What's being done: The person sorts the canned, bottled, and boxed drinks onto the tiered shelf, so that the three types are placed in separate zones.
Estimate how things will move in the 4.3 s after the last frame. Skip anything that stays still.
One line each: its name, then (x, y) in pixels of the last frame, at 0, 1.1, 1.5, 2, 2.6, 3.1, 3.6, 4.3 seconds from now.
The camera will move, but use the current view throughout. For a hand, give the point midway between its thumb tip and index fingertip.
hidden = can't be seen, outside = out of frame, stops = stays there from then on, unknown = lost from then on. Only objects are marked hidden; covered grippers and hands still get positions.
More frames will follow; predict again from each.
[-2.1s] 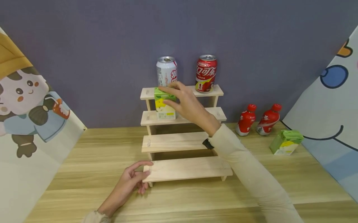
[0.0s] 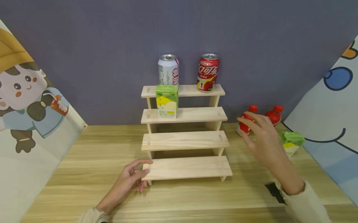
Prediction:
green and yellow juice box: (293, 143) (293, 143) (285, 146) (285, 147) (285, 147) (286, 147) (287, 148) (283, 141)
right hand: (241, 127) (284, 131) (288, 138) (288, 138) (289, 138) (292, 137) (293, 138) (285, 133)

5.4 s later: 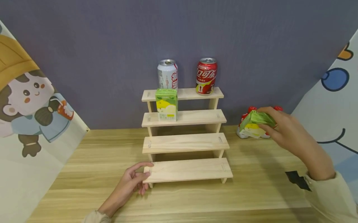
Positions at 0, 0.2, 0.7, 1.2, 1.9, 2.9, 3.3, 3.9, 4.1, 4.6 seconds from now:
green and yellow juice box: (255, 125) (251, 121) (236, 110) (220, 102) (208, 104) stops
right hand: (261, 120) (256, 116) (239, 104) (220, 94) (207, 92) (210, 94) (215, 97) (231, 104) (239, 104) (250, 106)

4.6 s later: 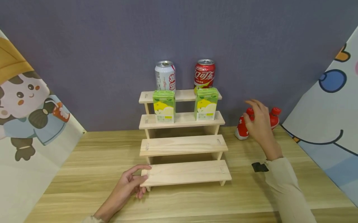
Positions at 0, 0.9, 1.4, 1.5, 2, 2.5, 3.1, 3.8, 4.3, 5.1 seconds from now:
small red bottle: (243, 126) (245, 124) (245, 124) (245, 124) (245, 124) (244, 123) (244, 124) (244, 124) (243, 125) (242, 118)
right hand: (248, 107) (249, 115) (249, 114) (249, 115) (249, 115) (249, 115) (249, 116) (248, 116) (246, 116) (245, 109)

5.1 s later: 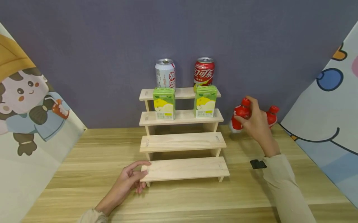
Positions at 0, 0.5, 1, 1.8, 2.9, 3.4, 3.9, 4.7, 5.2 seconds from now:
small red bottle: (241, 116) (239, 112) (239, 111) (230, 115) (191, 122) (174, 125) (168, 125) stops
right hand: (244, 107) (242, 103) (241, 102) (230, 108) (187, 116) (169, 117) (163, 117) (165, 118) (176, 125)

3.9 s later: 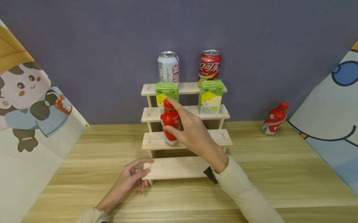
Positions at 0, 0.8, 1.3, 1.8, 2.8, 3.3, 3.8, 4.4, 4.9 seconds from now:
right hand: (166, 114) (168, 116) (180, 122) (205, 119) (271, 96) (280, 101) (281, 108) stops

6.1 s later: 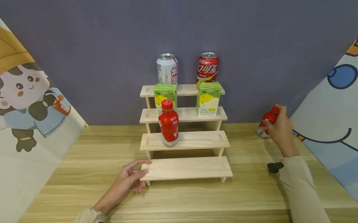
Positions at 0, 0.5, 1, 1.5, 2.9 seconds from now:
small red bottle: (268, 121) (261, 121) (255, 116) (249, 113) hidden
right hand: (275, 112) (267, 111) (259, 107) (252, 104) unknown

